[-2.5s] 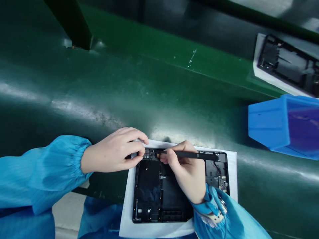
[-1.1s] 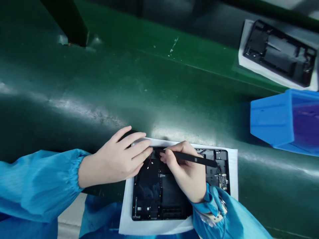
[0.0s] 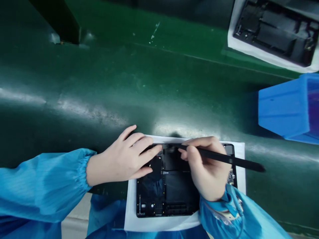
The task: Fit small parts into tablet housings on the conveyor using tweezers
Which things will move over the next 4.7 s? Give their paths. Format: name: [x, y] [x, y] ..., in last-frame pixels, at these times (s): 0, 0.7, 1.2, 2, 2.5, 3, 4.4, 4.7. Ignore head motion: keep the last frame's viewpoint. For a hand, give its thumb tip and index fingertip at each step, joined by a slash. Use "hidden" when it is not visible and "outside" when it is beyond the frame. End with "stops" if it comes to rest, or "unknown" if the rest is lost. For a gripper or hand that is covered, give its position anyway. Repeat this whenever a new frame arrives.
black tweezers: [219, 157] [158, 180] [159, 181] [157, 195] [160, 206] outside hidden hidden
black tablet housing on white sheet: [185, 180] [185, 180] [185, 180] [185, 180] [185, 180] [185, 180] outside outside
left hand: [149, 162]/[159, 146] [141, 157]/[148, 150] [143, 160]/[151, 149] [147, 174]/[152, 149] [144, 169]/[153, 150] [146, 162]/[158, 150] unknown
right hand: [186, 144]/[185, 148] [156, 162]/[161, 165] [153, 166]/[160, 165] [159, 165]/[157, 166] [152, 177]/[158, 176] [168, 203]/[167, 194] unknown

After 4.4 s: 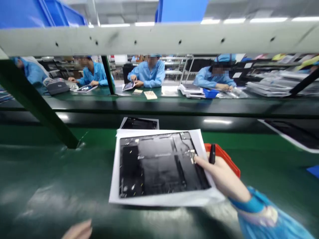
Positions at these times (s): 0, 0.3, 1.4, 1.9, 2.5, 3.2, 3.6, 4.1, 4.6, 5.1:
black tweezers: [212, 155] hidden hidden [179, 156] [188, 154] [199, 154] [198, 152] [196, 161] [199, 161] [217, 149]
black tablet housing on white sheet: [162, 165] [166, 160] [185, 138] stops
small flex part with thin wire: hidden hidden hidden hidden hidden [178, 155] [172, 149] [180, 157] [182, 159] [182, 159]

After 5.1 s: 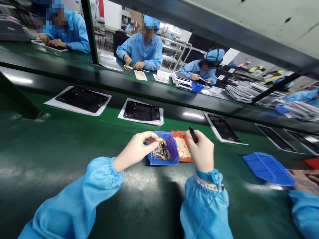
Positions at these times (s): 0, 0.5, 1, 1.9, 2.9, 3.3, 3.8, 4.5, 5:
black tweezers: [193, 135] [185, 139] [177, 146] [277, 174] [125, 206] [155, 158] [141, 165] [136, 156] outside
small flex part with thin wire: [159, 140] [159, 140] [162, 143] [165, 142] [130, 147] [96, 152] [99, 142] [103, 152] hidden
left hand: [159, 143]/[158, 142] [159, 142]/[157, 139] [158, 144]/[162, 143] [165, 143]/[164, 146] [122, 203]/[121, 203] [92, 144]/[89, 154] [93, 138]/[88, 145] [100, 147]/[93, 154] [97, 119]/[92, 126]
right hand: [184, 133]/[182, 136] [176, 138]/[171, 136] [165, 146]/[164, 148] [232, 154]/[242, 138] [118, 199]/[127, 144] [149, 143]/[135, 142] [127, 155]/[129, 144] [133, 150]/[121, 148] unknown

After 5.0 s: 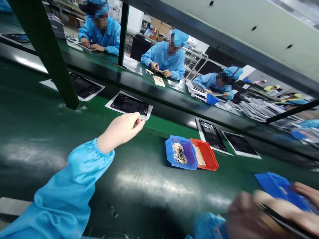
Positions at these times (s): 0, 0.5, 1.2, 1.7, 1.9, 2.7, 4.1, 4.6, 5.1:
black tweezers: [243, 233] outside [143, 160] [141, 168] stops
left hand: [143, 122]/[137, 128] [141, 156]/[139, 156] [132, 164]/[134, 162] [133, 174]/[126, 176] [130, 176]/[126, 177] stops

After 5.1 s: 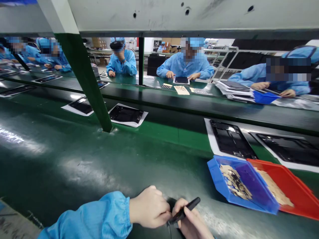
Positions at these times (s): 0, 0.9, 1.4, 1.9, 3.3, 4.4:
black tweezers: [184, 211] [184, 211] [184, 211] [184, 211] [222, 231] [226, 233]
black tablet housing on white sheet: [232, 139] [232, 139] [232, 139] [232, 139] [232, 139] [188, 136]
small flex part with thin wire: [169, 223] [169, 223] [168, 223] [168, 223] outside outside
left hand: [169, 215]/[160, 213] [169, 216]/[160, 213] [169, 216]/[160, 214] [169, 215]/[161, 213] [180, 134]/[177, 133] [170, 122]/[168, 123]
right hand: [185, 204]/[177, 212] [185, 204]/[177, 212] [185, 203]/[176, 211] [185, 204]/[177, 212] [223, 224]/[208, 225] [227, 229]/[211, 227]

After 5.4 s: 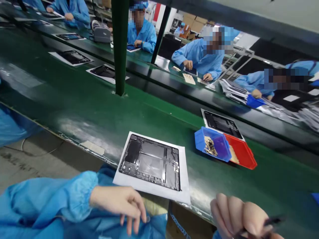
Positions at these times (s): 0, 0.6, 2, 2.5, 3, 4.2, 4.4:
black tweezers: hidden [169, 132] [157, 137] [157, 137] [157, 138] [159, 138] [159, 138]
small flex part with thin wire: hidden [153, 135] [142, 137] stops
left hand: [141, 206]/[147, 210] [143, 139]/[143, 138] [136, 134]/[134, 138] [136, 135]/[133, 137] [135, 137]/[135, 137] [134, 137]/[139, 138] [133, 139]/[141, 138]

